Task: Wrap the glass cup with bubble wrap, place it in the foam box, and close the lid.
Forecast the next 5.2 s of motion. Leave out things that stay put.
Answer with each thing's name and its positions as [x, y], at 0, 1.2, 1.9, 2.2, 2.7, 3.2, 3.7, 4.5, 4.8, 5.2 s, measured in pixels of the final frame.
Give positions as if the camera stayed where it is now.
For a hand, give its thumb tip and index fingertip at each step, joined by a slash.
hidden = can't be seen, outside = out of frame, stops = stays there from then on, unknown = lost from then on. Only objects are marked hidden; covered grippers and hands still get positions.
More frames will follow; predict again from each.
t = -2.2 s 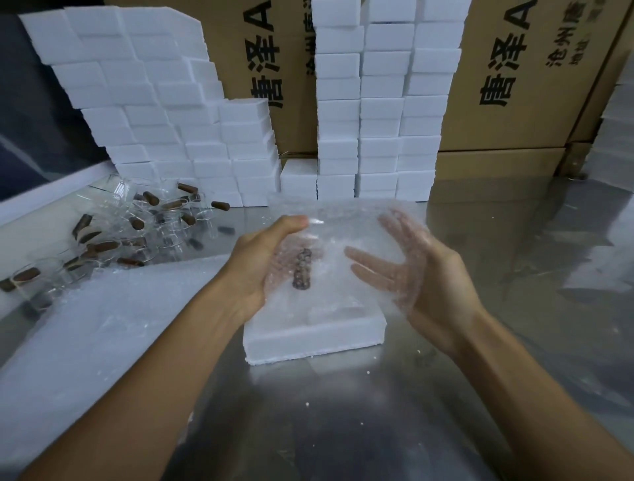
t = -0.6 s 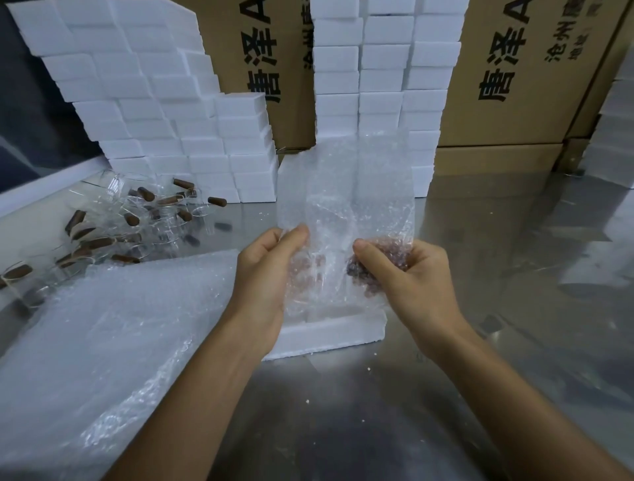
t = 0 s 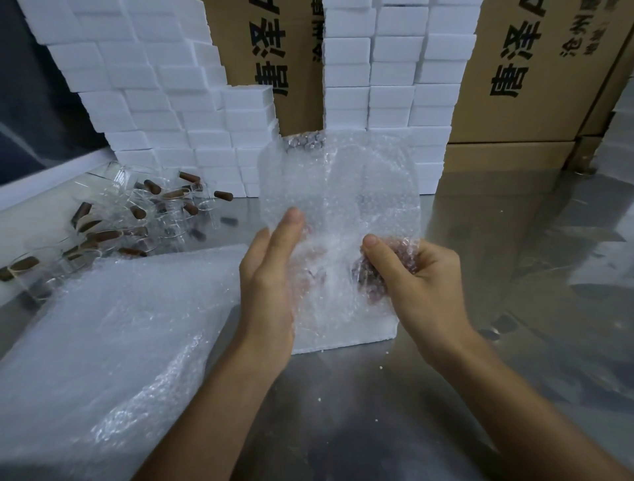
glass cup with wooden handle: [332, 275] [321, 282] [349, 281] [353, 287] [354, 268] [340, 283] [336, 285] [330, 284] [329, 288] [309, 279]
bubble wrap sheet: [339, 228] [311, 264] [357, 274] [359, 276] [360, 255] [337, 268] [340, 285] [332, 281] [333, 286] [320, 284]
left hand: [304, 211]/[305, 210] [290, 219]/[307, 217] [333, 252]/[352, 255] [392, 304]/[366, 315] [391, 265]/[355, 231] [379, 300]/[345, 270] [372, 311]/[349, 250] [372, 311]/[338, 250] [367, 318]/[344, 257] [342, 259]/[303, 239]
right hand: [369, 236]/[367, 275] [353, 256]/[383, 306] [380, 237]/[390, 287] [388, 238]/[404, 287] [407, 224]/[405, 268] [349, 267]/[348, 261] [325, 299]/[358, 321] [326, 293]/[359, 325] [327, 291]/[351, 330] [318, 318]/[325, 252]

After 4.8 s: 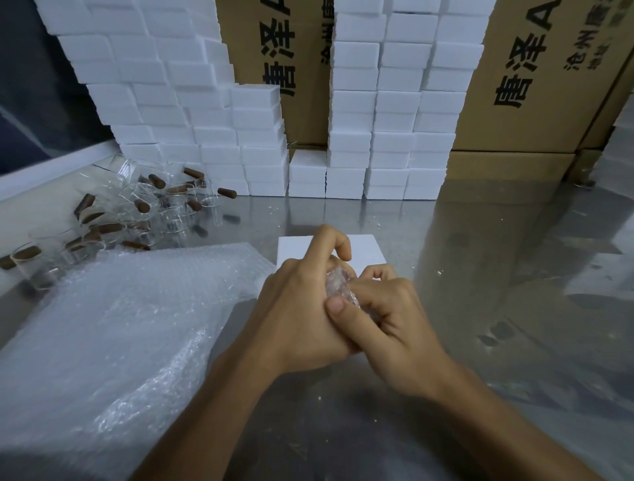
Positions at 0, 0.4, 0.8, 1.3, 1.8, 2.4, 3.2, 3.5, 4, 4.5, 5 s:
glass cup with wooden handle: [335, 288] [315, 279] [348, 271] [364, 285] [350, 252] [353, 265] [318, 280] [322, 286] stops
bubble wrap sheet: [339, 286] [325, 284] [351, 269] [368, 286] [355, 253] [361, 269] [329, 283] stops
left hand: [371, 319]/[351, 258] [348, 260]/[309, 239] [305, 223]/[319, 243] [338, 239]/[346, 251] [347, 277]/[326, 228] [348, 296]/[326, 224] [327, 299]/[305, 244] [325, 304]/[299, 243] [335, 292]/[310, 243] [335, 303]/[311, 255] [339, 297]/[308, 261]
right hand: [333, 291]/[355, 330] [322, 317]/[331, 252] [336, 301]/[356, 262] [371, 288]/[350, 284] [393, 234]/[372, 227] [397, 242]/[389, 224] [352, 269]/[346, 251] [347, 280]/[342, 264] [362, 277]/[356, 265] [367, 295]/[358, 282] [367, 288]/[356, 270]

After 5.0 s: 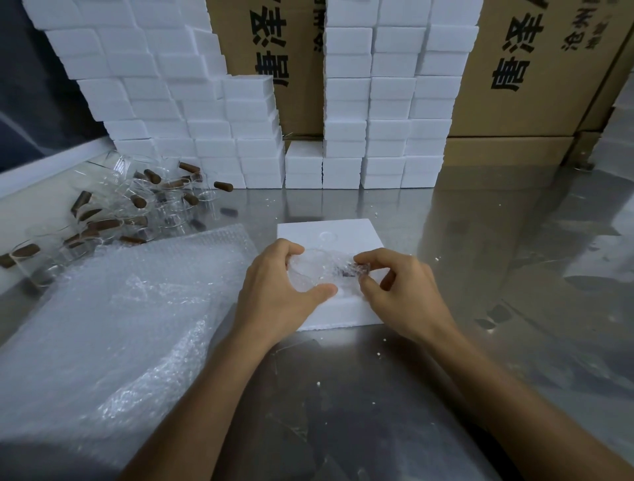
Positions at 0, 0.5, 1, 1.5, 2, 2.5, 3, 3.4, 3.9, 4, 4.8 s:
white foam box base: [337, 304] [337, 304] [337, 304] [337, 304] [344, 306] [343, 303] [335, 305] [333, 288] [311, 282] [312, 286] [308, 246]
white foam box lid: [329, 236] [328, 234] [342, 234] [344, 261] [339, 257] [339, 255] [334, 259] [328, 242] [313, 239] [311, 240] [316, 215]
left hand: [336, 285]/[304, 250] [275, 222]/[285, 231] [270, 215]/[286, 217] [288, 252]/[287, 241] [281, 253]/[283, 260] [279, 247]/[280, 256] [268, 236]/[268, 272] [314, 235]/[275, 229] [318, 240]/[260, 234] [313, 240]/[263, 236] [282, 255]/[296, 259]
right hand: [363, 276]/[353, 258] [373, 243]/[383, 223] [411, 226]/[404, 216] [409, 250]/[400, 239] [388, 243]/[388, 229] [376, 246]/[381, 229] [369, 309]/[379, 245] [365, 295]/[385, 237] [329, 314]/[358, 243] [326, 332]/[344, 240] [335, 274]/[341, 211]

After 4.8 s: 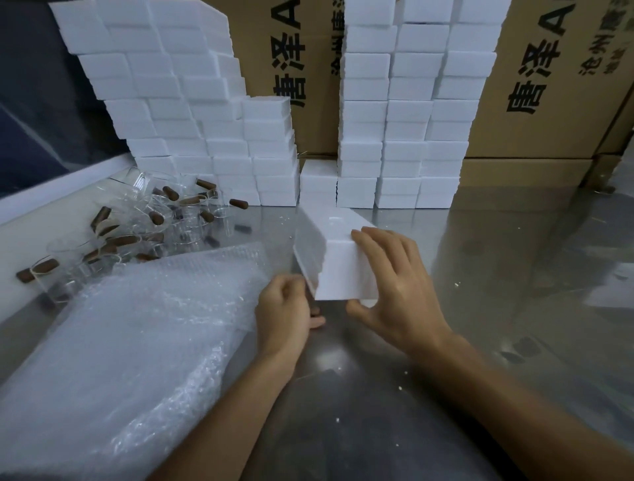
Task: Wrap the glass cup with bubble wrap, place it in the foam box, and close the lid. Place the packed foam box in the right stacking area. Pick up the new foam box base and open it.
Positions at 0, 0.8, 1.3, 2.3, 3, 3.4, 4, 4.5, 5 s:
white foam box base: [335, 278] hidden hidden [318, 165] stops
white foam box lid: [335, 238] hidden hidden [317, 141] stops
white foam box base: [267, 129] [267, 129] [267, 129] hidden hidden hidden [343, 271] [351, 288] [368, 317]
white foam box lid: [266, 107] [266, 107] [266, 107] hidden hidden hidden [357, 234] [336, 246] [343, 239]

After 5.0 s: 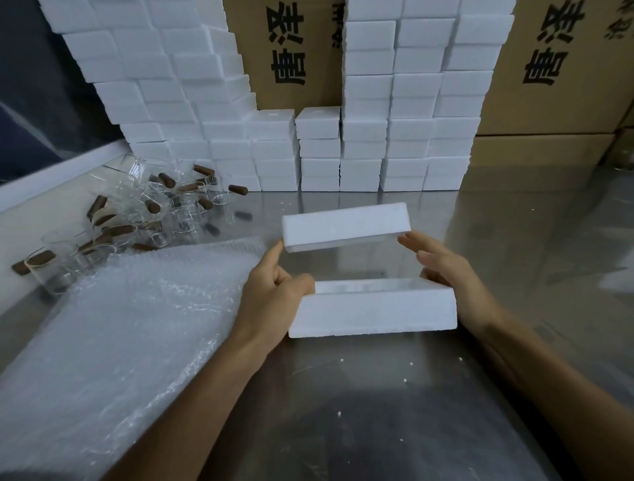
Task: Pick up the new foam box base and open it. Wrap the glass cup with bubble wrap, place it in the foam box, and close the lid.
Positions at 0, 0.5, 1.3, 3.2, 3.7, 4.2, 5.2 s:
white foam box base: [372, 308] [344, 326] stops
white foam box lid: [346, 226] [347, 248] [340, 261] [333, 259] stops
glass cup with wooden handle: [150, 201] [150, 201] [150, 201] [152, 204] [139, 183] [222, 177] [336, 250]
left hand: [310, 282]/[298, 232] [306, 264]/[317, 275] [293, 267]/[295, 259] unknown
right hand: [422, 257]/[396, 230] [404, 244]/[408, 270] [402, 268]/[418, 293] [151, 206]/[159, 198] [154, 182]/[161, 186] [254, 180]/[252, 189] [396, 227]/[378, 260]

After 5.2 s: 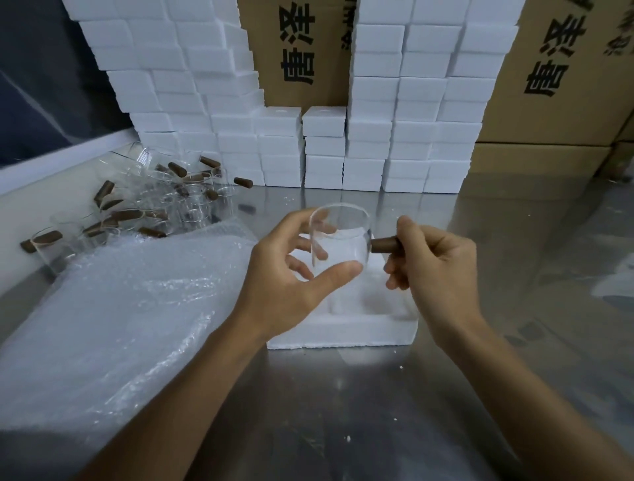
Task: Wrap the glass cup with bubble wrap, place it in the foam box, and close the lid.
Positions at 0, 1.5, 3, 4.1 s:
glass cup with wooden handle: [341, 238] [355, 238] [392, 217] [376, 225]
bubble wrap sheet: [134, 322] [134, 322] [134, 322] [174, 300]
left hand: [355, 261]/[330, 209] [325, 232]/[334, 206] [342, 259]/[313, 259] [285, 253]/[292, 248]
right hand: [399, 218]/[380, 249] [356, 254]/[373, 204] [395, 214]/[405, 249] [386, 218]/[374, 249]

